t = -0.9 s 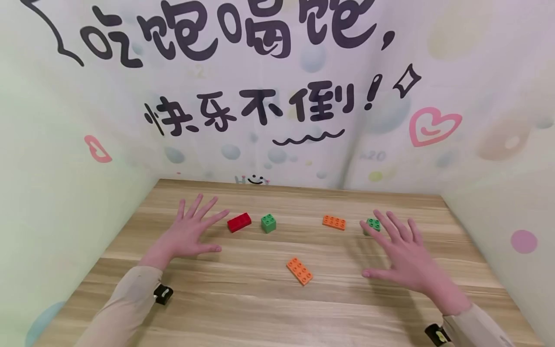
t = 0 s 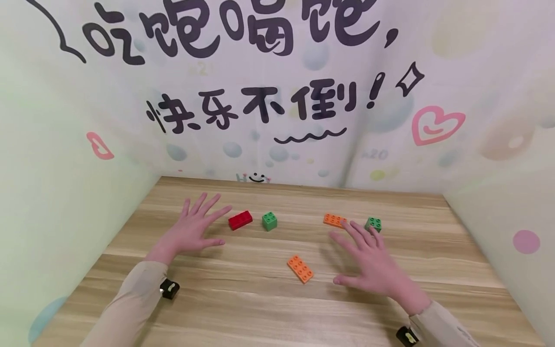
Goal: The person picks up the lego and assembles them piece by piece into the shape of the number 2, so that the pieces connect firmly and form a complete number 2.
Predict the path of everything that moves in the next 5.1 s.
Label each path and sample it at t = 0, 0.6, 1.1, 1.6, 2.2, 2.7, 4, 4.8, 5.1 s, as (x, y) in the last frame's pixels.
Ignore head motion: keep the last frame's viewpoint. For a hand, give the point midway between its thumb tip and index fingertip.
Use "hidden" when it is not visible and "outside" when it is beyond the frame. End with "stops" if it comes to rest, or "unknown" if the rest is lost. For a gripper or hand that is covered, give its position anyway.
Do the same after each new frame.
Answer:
right hand: (331, 256) (317, 262) (308, 264) (303, 270) (303, 273) (301, 273) (302, 267) stops

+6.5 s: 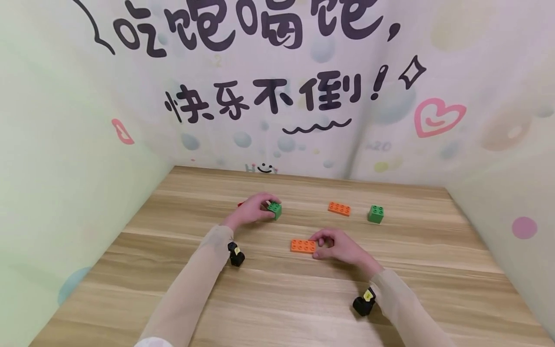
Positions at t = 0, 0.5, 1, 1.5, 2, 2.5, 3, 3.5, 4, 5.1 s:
green square lego brick: (274, 210) (274, 213) (273, 215) (273, 216) (276, 219) (286, 225) (292, 231) (295, 235) stops
left hand: (277, 208) (275, 211) (273, 214) (273, 215) (276, 218) (286, 224) (293, 231) (296, 235) stops

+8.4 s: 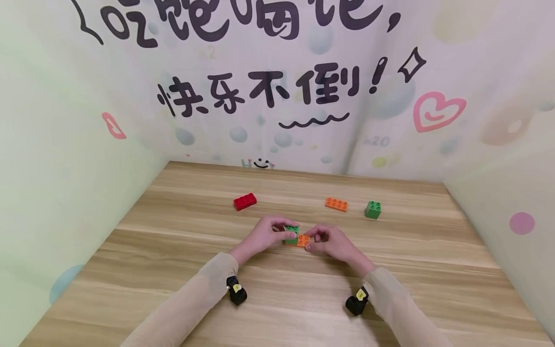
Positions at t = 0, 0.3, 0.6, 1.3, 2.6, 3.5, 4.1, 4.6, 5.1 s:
left hand: (297, 230) (297, 230) (297, 230) (295, 231) (286, 220) (246, 189) (244, 194) (246, 197) (246, 202)

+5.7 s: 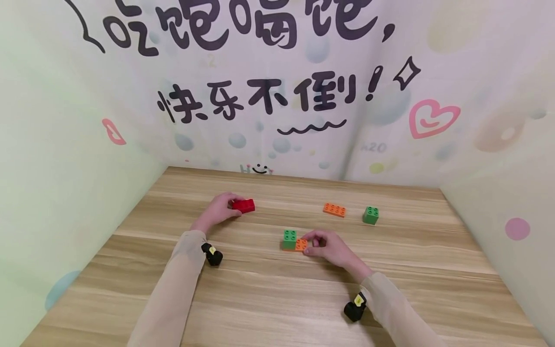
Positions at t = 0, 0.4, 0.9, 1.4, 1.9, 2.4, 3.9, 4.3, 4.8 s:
long red lego brick: (244, 206) (245, 204) (250, 204) (254, 204) (264, 206) (274, 211) (295, 226) (296, 230) (297, 232)
left hand: (243, 206) (244, 204) (249, 204) (253, 204) (262, 206) (273, 213) (294, 225) (295, 229) (296, 233)

